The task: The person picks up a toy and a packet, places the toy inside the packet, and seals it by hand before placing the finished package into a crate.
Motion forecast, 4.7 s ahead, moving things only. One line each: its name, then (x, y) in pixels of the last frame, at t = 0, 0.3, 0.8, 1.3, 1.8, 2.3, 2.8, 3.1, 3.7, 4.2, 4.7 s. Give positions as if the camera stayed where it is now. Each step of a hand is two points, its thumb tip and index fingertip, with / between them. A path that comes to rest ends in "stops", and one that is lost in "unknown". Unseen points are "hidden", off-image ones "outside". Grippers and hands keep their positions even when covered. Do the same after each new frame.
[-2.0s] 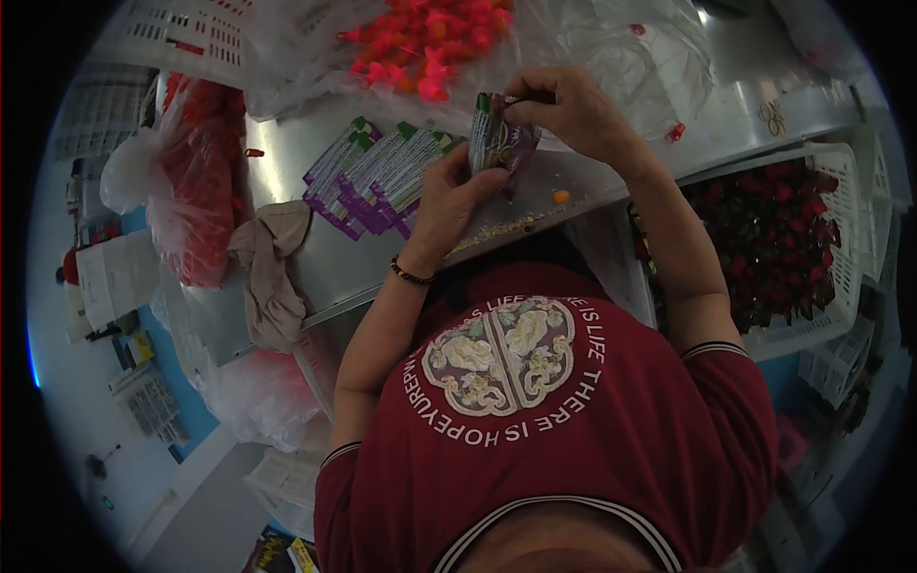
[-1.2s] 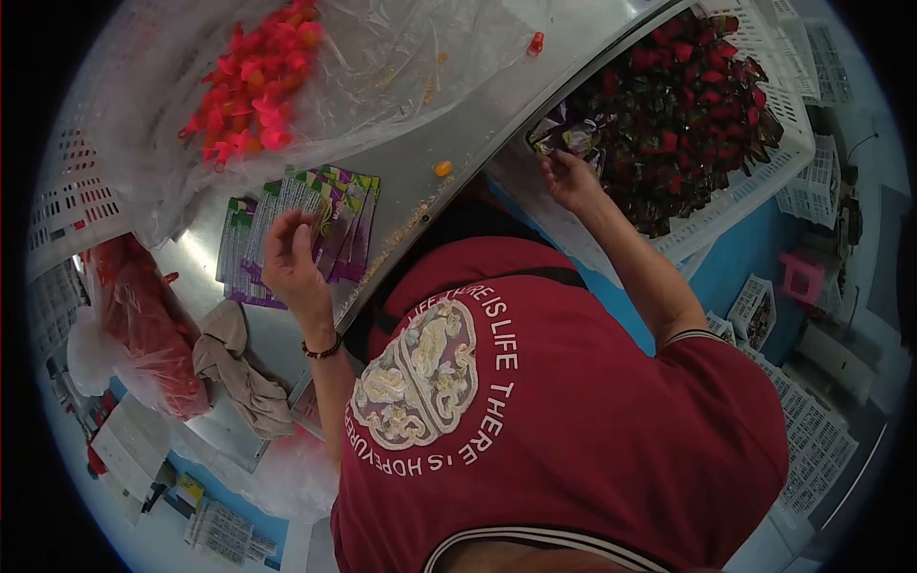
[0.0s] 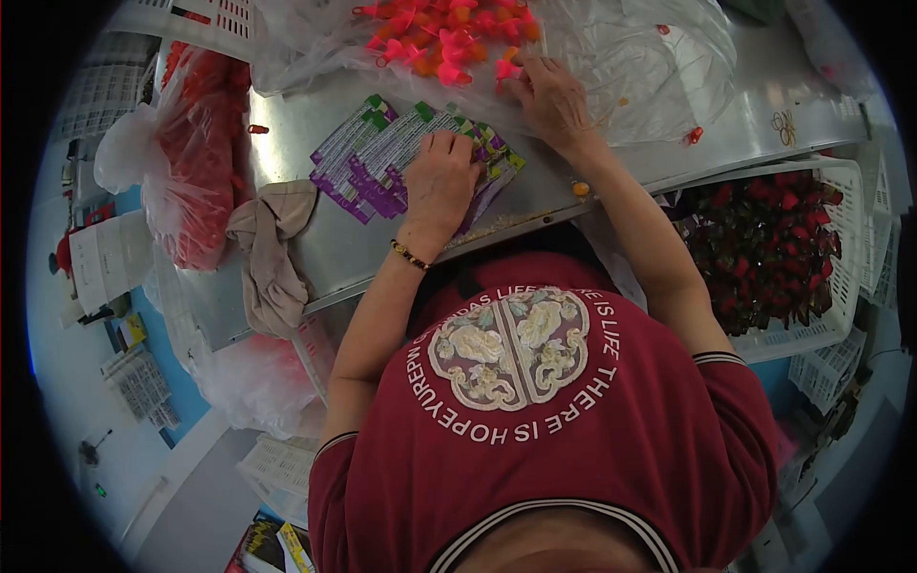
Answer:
purple and green foil packet: (480, 175) (483, 170) (472, 167) (479, 169) (476, 176) (474, 174) (470, 170) (458, 162) (450, 155) (440, 151) (431, 134)
pink and orange plastic toy: (507, 67) (489, 74) (489, 86) (486, 136) (478, 146) (474, 145) (467, 140) (461, 141) hidden hidden hidden
left hand: (474, 165)/(470, 153) (470, 157)/(470, 149) (456, 159)/(452, 154) (463, 156)/(457, 153) (456, 156)/(451, 155) (451, 156)/(446, 154) (447, 152)/(441, 147) (431, 156)/(428, 150) (412, 118)/(412, 119) (416, 117)/(429, 111) (396, 118)/(405, 119)
right hand: (514, 84)/(516, 64) (499, 80)/(493, 59) (495, 96)/(481, 82) (501, 139)/(502, 127) (494, 156)/(496, 139) (491, 160)/(498, 147) (482, 135)/(458, 111) (476, 127)/(455, 86) (458, 131)/(434, 75) (464, 115)/(449, 96) (453, 117)/(453, 71)

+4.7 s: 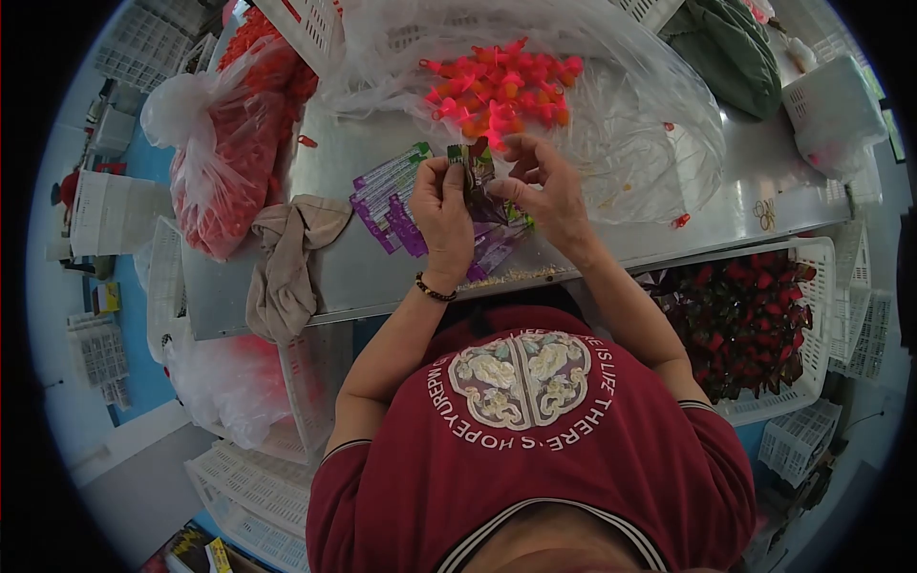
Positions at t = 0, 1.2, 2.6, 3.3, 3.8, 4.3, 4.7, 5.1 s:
purple and green foil packet: (481, 183) (495, 184) (503, 182) (597, 154) (735, 284) (664, 287) stops
left hand: (457, 163)/(463, 166) (470, 160)/(470, 153) (478, 169)/(484, 173) (464, 191)/(473, 186) (477, 200)/(485, 195) (476, 218)/(478, 209) (485, 224)/(482, 207) (491, 219)/(482, 212)
right hand: (502, 174)/(509, 138) (517, 156)/(523, 156) (517, 152)/(512, 142) (615, 126)/(610, 124) (750, 294)/(747, 291) (649, 287)/(645, 284) (636, 285)/(635, 300) (555, 113)/(552, 89)

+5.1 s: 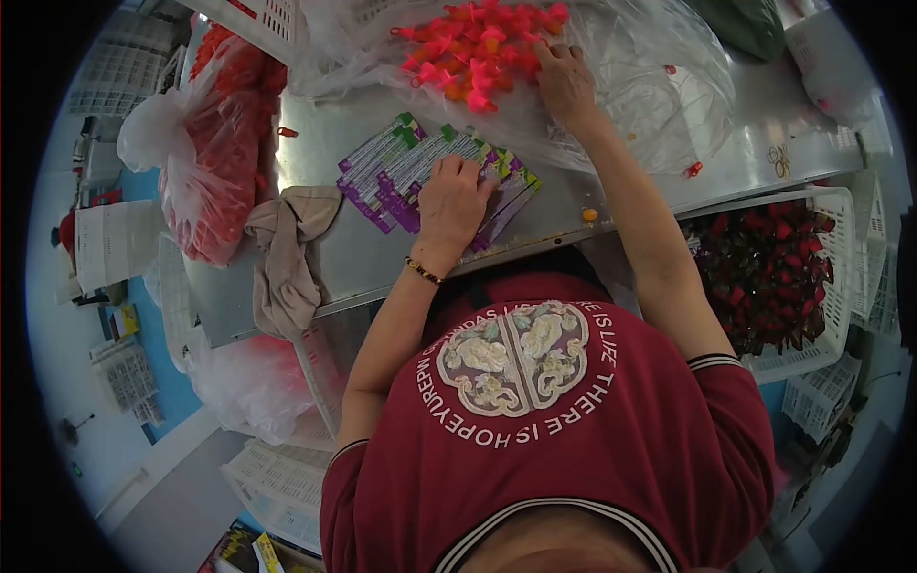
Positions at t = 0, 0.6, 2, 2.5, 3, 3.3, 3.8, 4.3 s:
purple and green foil packet: (494, 189) (494, 183) (484, 189) (487, 189) (485, 184) (539, 160) (520, 187) (522, 184)
pink and orange plastic toy: (542, 54) (532, 129) (496, 169) hidden hidden hidden hidden hidden
left hand: (487, 185)/(476, 178) (473, 167)/(471, 163) (463, 171)/(458, 168) (471, 174)/(469, 170) (463, 163)/(459, 159) (383, 136)/(391, 132) (508, 170)/(518, 157) (504, 163)/(512, 157)
right hand: (543, 65)/(536, 39) (529, 131)/(537, 109) (513, 175)/(519, 168) (501, 168)/(500, 161) (491, 168)/(487, 163) (551, 116)/(543, 110) (529, 157)/(519, 146) (528, 157)/(512, 148)

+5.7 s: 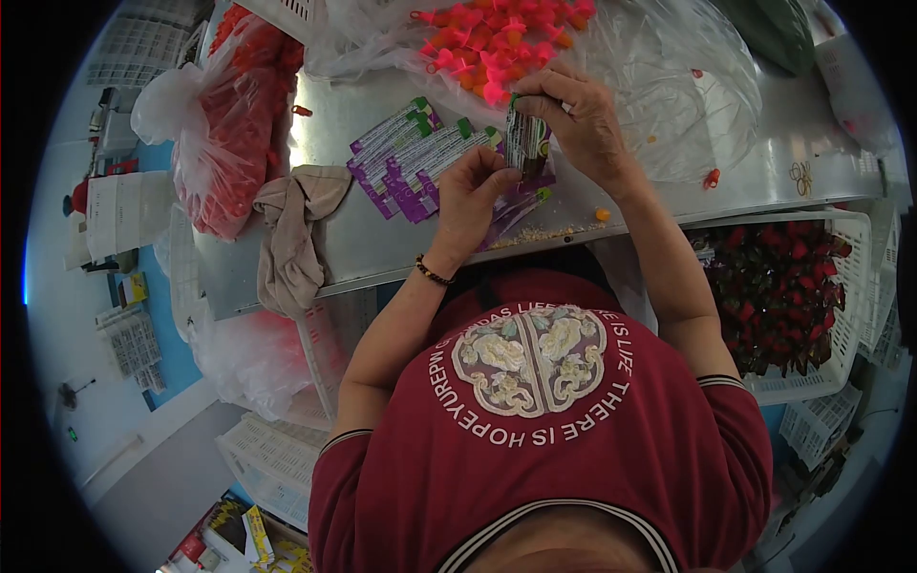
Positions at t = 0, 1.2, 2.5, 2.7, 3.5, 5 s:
purple and green foil packet: (526, 140) (503, 148) (522, 147) (547, 118) (590, 132) (714, 139)
left hand: (512, 173)/(504, 167) (486, 117)/(487, 121) (494, 119)/(493, 124) (511, 133)/(510, 126) (546, 163)/(550, 157) (522, 164)/(533, 157)
right hand: (524, 103)/(521, 92) (527, 122)/(529, 105) (529, 109)/(525, 107) (565, 84)/(555, 84) (628, 119)/(621, 113) (745, 142)/(751, 135)

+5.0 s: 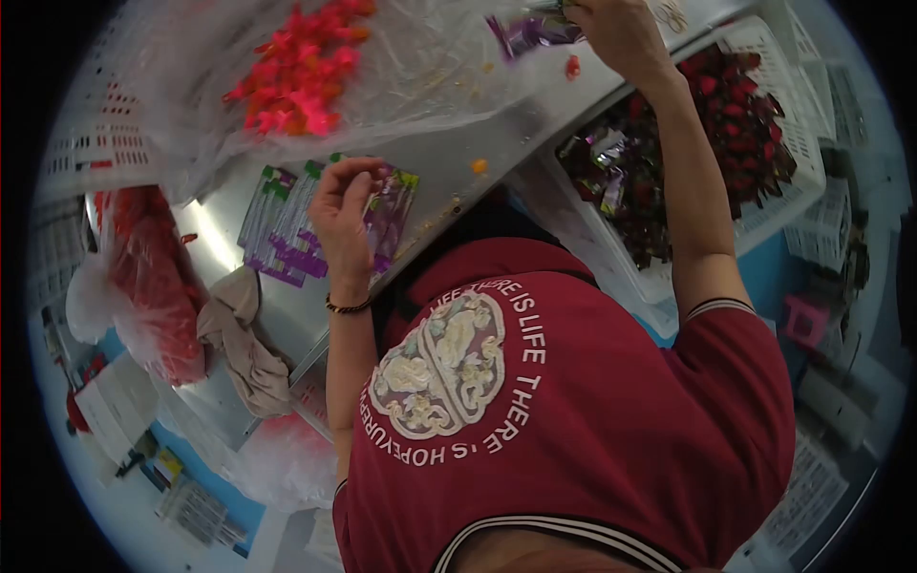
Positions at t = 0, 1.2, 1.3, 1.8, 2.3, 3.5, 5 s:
purple and green foil packet: (533, 29) (611, 199) (605, 196) hidden hidden hidden hidden
purple and green foil packet: (380, 215) (380, 215) (380, 215) (380, 215) (380, 215) (362, 201) (360, 195)
pink and orange plastic toy: hidden hidden hidden (320, 113) (365, 121) (393, 140) (354, 154)
left hand: (364, 173)/(369, 161) (354, 209)/(352, 198) (360, 211)/(349, 196) (369, 201)/(360, 191) (373, 191)/(364, 184) (378, 186)/(370, 183) (340, 190)/(337, 183)
right hand: (566, 10)/(570, 0) (614, 240)/(619, 231) (597, 236)/(603, 223) (326, 113)/(324, 103) (377, 112)/(376, 104) (417, 145)/(406, 130) (375, 160)/(365, 152)

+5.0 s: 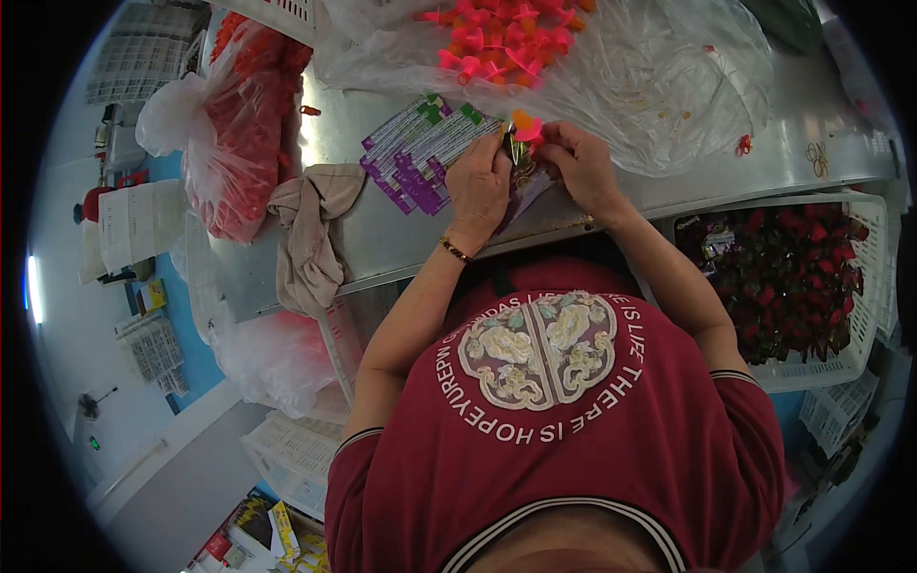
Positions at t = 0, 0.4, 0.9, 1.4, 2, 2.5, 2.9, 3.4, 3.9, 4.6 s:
pink and orange plastic toy: (527, 129) (531, 131) (534, 133) (531, 137) (530, 137) (539, 130) (546, 152) (541, 156) (539, 161) hidden
right hand: (544, 146)/(538, 133) (550, 149)/(544, 138) (556, 150)/(551, 138) (553, 148)/(554, 139) (559, 142)/(551, 137) (557, 143)/(553, 138) (565, 151)/(570, 149) (563, 147)/(565, 143) (555, 154)/(563, 159) (548, 162)/(550, 158)

